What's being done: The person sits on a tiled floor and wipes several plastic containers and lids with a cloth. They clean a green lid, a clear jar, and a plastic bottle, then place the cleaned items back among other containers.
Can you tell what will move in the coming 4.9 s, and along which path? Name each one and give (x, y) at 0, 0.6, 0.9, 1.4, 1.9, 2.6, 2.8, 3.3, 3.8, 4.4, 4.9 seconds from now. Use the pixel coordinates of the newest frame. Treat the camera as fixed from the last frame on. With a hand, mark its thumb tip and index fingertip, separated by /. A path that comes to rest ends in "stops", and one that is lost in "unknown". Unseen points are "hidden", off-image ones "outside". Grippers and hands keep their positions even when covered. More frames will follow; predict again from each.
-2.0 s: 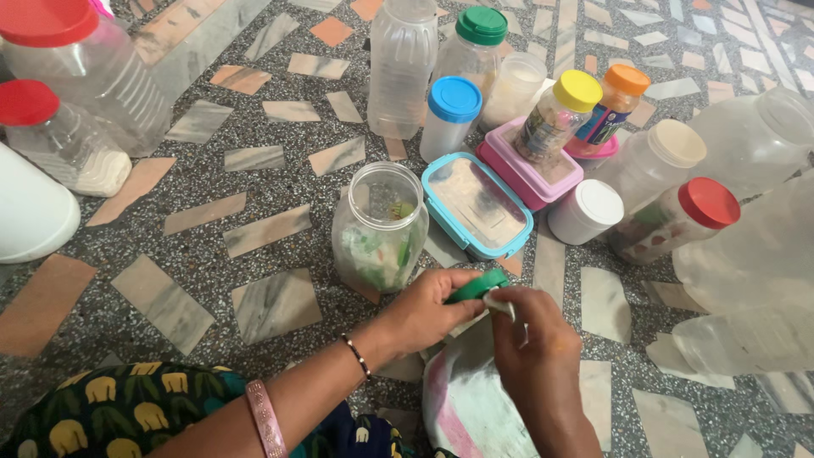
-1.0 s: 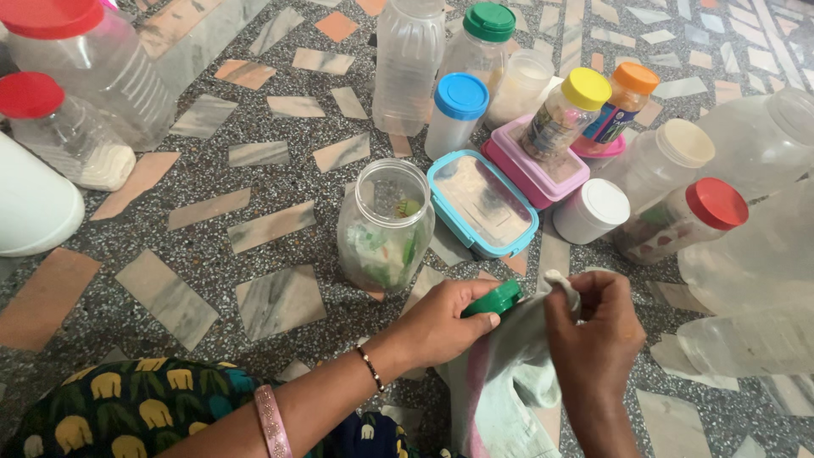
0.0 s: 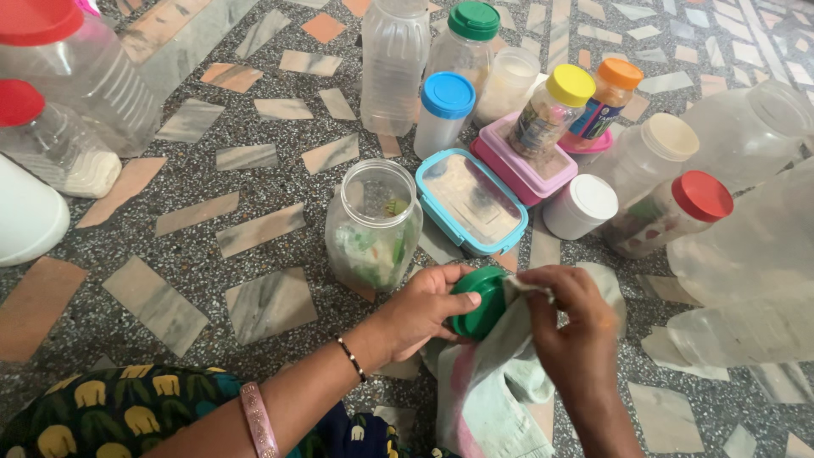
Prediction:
green plastic lid: (480, 302) (477, 299) (480, 293) (485, 289) (481, 274) (474, 281) (483, 285) (478, 274) (488, 286) (476, 274) (467, 264)
pale green cloth with pink stripe: (493, 379) (479, 389) (479, 389) (489, 381) (475, 387) (485, 375) (490, 381) (472, 390) (486, 384) (475, 389) (467, 393)
left hand: (477, 299)/(490, 283) (479, 300)/(490, 289) (481, 300)/(495, 285) (485, 296)/(498, 279) (467, 279)/(476, 262) (457, 283)/(463, 263) (467, 289)/(474, 268) (456, 279)/(461, 263) (482, 310)/(489, 283) (470, 293)/(473, 270) (456, 269)/(456, 251)
right hand: (533, 292)/(523, 277) (515, 300)/(511, 280) (515, 296)/(514, 284) (524, 292)/(525, 280) (500, 312)/(500, 306) (517, 290)/(511, 278) (531, 289)/(523, 288) (481, 325)/(481, 317) (514, 289)/(517, 279) (483, 311)/(482, 300) (484, 316)/(480, 304)

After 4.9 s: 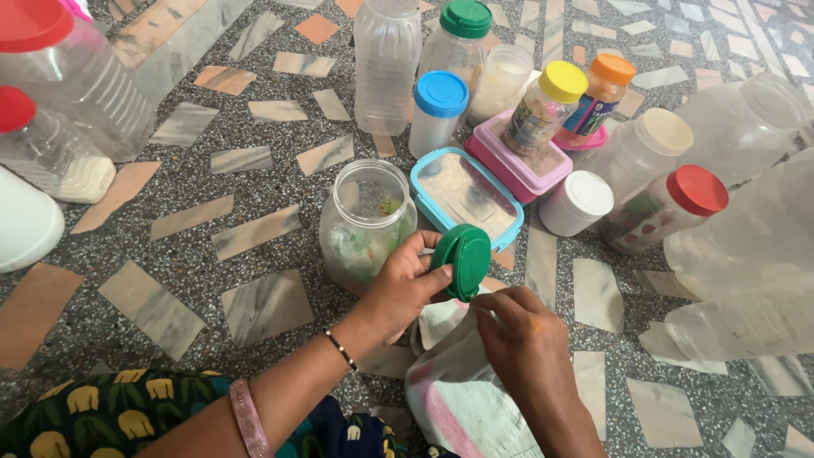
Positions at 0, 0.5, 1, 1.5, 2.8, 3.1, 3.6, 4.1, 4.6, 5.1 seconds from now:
green plastic lid: (463, 262) (470, 266) (466, 272) (480, 294) (469, 276) (482, 286) (457, 299) (481, 301) (483, 292) (466, 294)
pale green cloth with pink stripe: (464, 392) (465, 391) (463, 392) (486, 379) (463, 391) (484, 375) (467, 386) (476, 381) (484, 371) (476, 383)
left hand: (451, 268)/(451, 249) (459, 271)/(460, 251) (458, 276)/(457, 256) (470, 314)/(480, 286) (456, 271)/(456, 259) (472, 287)/(478, 264) (469, 315)/(484, 291) (469, 320)/(490, 298) (465, 310)/(470, 263) (454, 315)/(472, 246)
right hand: (480, 314)/(475, 302) (496, 304)/(492, 291) (464, 311)/(467, 299) (507, 284)/(510, 279) (479, 323)/(498, 320) (532, 296)/(548, 298) (477, 300)/(481, 285) (526, 285)/(501, 308) (535, 290)/(524, 289) (501, 298)/(509, 289)

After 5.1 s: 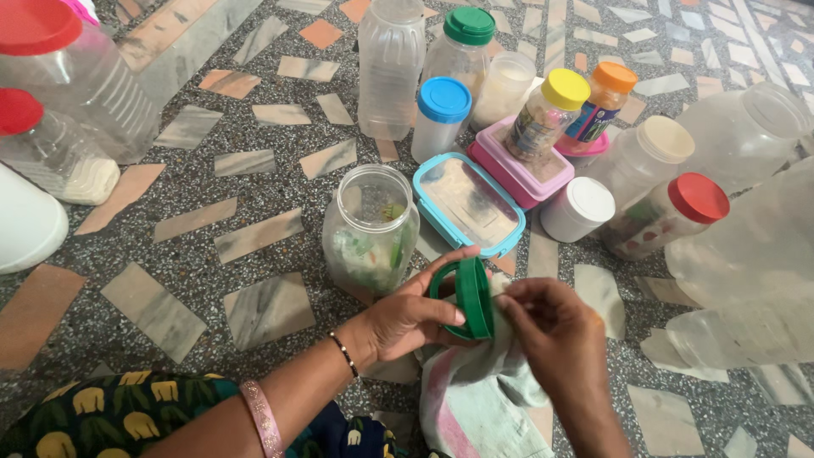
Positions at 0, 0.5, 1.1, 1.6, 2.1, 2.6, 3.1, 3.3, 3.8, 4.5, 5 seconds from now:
green plastic lid: (468, 299) (445, 310) (442, 305) (452, 292) (450, 302) (451, 308) (450, 303) (455, 312) (452, 310) (458, 310) (459, 284)
pale green cloth with pink stripe: (477, 388) (458, 401) (455, 391) (444, 388) (447, 391) (465, 396) (523, 355) (489, 389) (488, 378) (504, 376) (465, 368)
left hand: (456, 320)/(474, 251) (447, 268)/(484, 287) (440, 251)/(481, 274) (437, 248)/(482, 277) (443, 253)/(476, 284) (437, 253)/(462, 292) (430, 241)/(476, 270) (434, 250)/(485, 284) (440, 254)/(483, 285) (465, 269)/(487, 282) (443, 256)/(487, 265)
right hand: (503, 303)/(510, 294) (443, 343)/(431, 311) (461, 349)/(450, 317) (455, 344)/(430, 308) (467, 337)/(456, 289) (461, 334)/(454, 331) (590, 277)/(591, 259) (489, 305)/(499, 292) (471, 326)/(454, 292) (473, 350)/(452, 330) (486, 332)/(469, 297)

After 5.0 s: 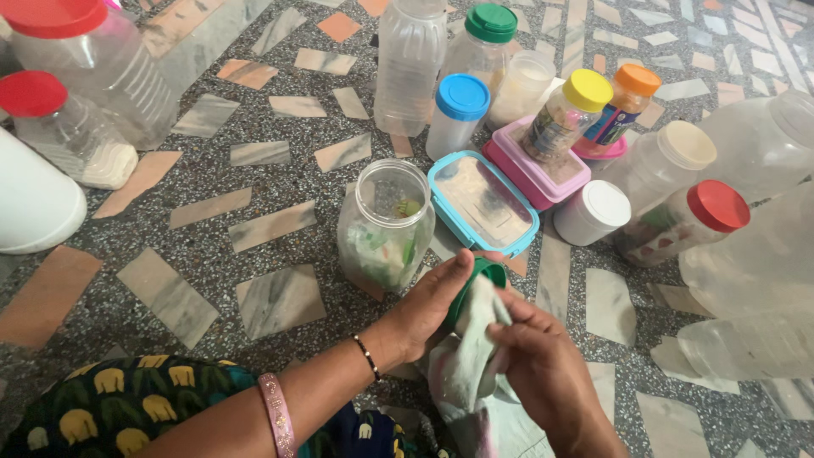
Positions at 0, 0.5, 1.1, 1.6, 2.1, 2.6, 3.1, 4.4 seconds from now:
green plastic lid: (473, 282) (471, 297) (468, 303) (462, 327) (483, 324) (467, 314) (486, 318) (491, 322)
pale green cloth with pink stripe: (476, 366) (465, 388) (464, 382) (466, 381) (476, 392) (473, 387) (471, 397) (475, 391)
left hand: (460, 253)/(501, 264) (445, 248)/(495, 287) (452, 249)/(489, 274) (459, 260)/(496, 283) (481, 288)/(481, 267) (501, 302)/(496, 278) (510, 366)/(486, 257) (513, 329)/(516, 291)
right hand: (498, 331)/(481, 295) (472, 338)/(459, 306) (499, 349)/(482, 318) (488, 325)/(487, 293) (511, 310)/(518, 293) (502, 309)/(507, 286) (507, 321)/(514, 295) (524, 308)/(528, 286)

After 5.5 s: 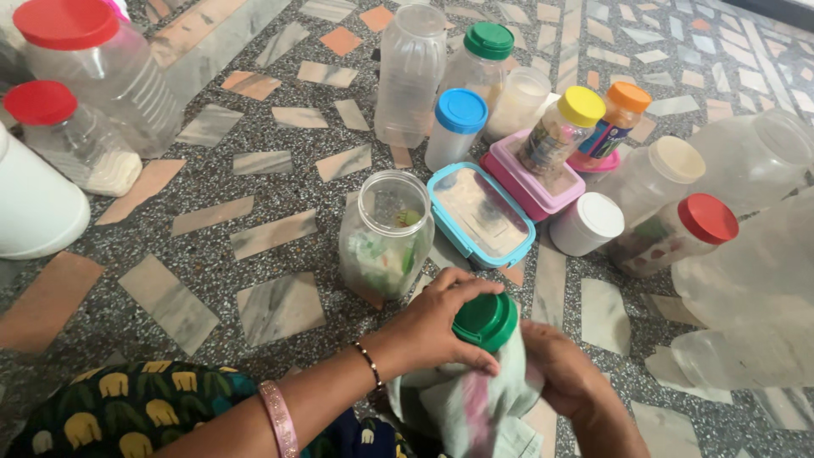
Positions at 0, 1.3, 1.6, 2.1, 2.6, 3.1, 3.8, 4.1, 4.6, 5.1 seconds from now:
pale green cloth with pink stripe: (473, 394) (633, 363) (673, 376) (605, 343) (548, 349) (540, 349) (555, 287) (596, 316) (484, 357) (511, 343)
clear open jar with green packets inside: (385, 239) (385, 239) (385, 239) (387, 244) (468, 277) (488, 327) (482, 315) (505, 301) (479, 264) (446, 298)
left hand: (491, 378)/(499, 290) (481, 343)/(464, 287) (504, 303)/(503, 258) (416, 230)/(383, 222) (489, 279)/(459, 272) (514, 315)/(472, 294) (464, 263)/(426, 264) (422, 212)/(424, 219) (502, 306)/(469, 280) (484, 331)/(476, 237)
right hand: (516, 327)/(498, 329) outside/(783, 332) outside/(786, 329) (784, 345)/(738, 298) (513, 314)/(547, 267) (568, 274)/(521, 262) (560, 304)/(553, 257) (612, 287)/(548, 273) (532, 313)/(498, 298) (524, 307)/(524, 290)

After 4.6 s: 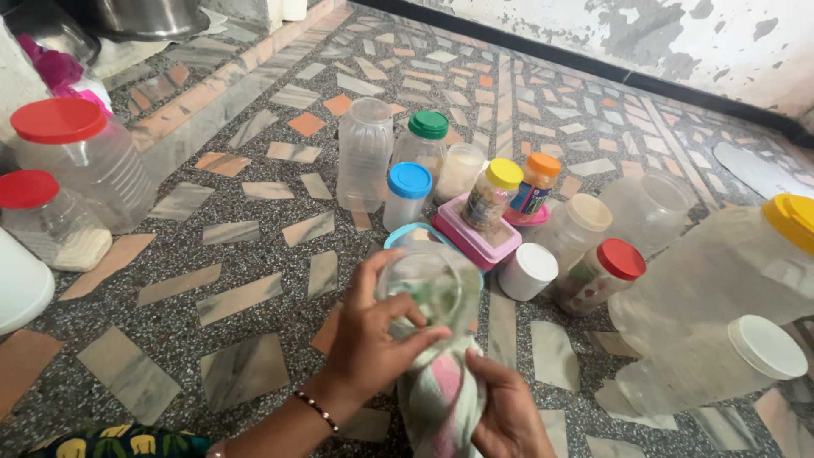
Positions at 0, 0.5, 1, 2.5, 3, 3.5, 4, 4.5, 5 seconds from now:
pale green cloth with pink stripe: (443, 394) (466, 378) (435, 428) (445, 395) (461, 430) (438, 416) (455, 425) (441, 420) (451, 412)
clear open jar with green packets inside: (430, 305) (402, 337) (405, 349) (394, 353) (411, 356) (398, 352) (400, 345) (402, 352) (399, 322)
left hand: (447, 339)/(417, 318) (438, 367)/(423, 281) (433, 367)/(436, 290) (457, 407)/(424, 272) (454, 410)/(448, 284) (420, 417)/(437, 303) (446, 392)/(432, 309) (430, 406)/(439, 318) (441, 342)/(414, 293)
right hand: (481, 348)/(452, 338) (474, 343)/(473, 328) (422, 368)/(433, 373) (459, 358)/(444, 327) (483, 350)/(492, 345) (453, 354)/(454, 334) (467, 349)/(481, 368) (453, 351)/(462, 343) (481, 345)/(476, 358)

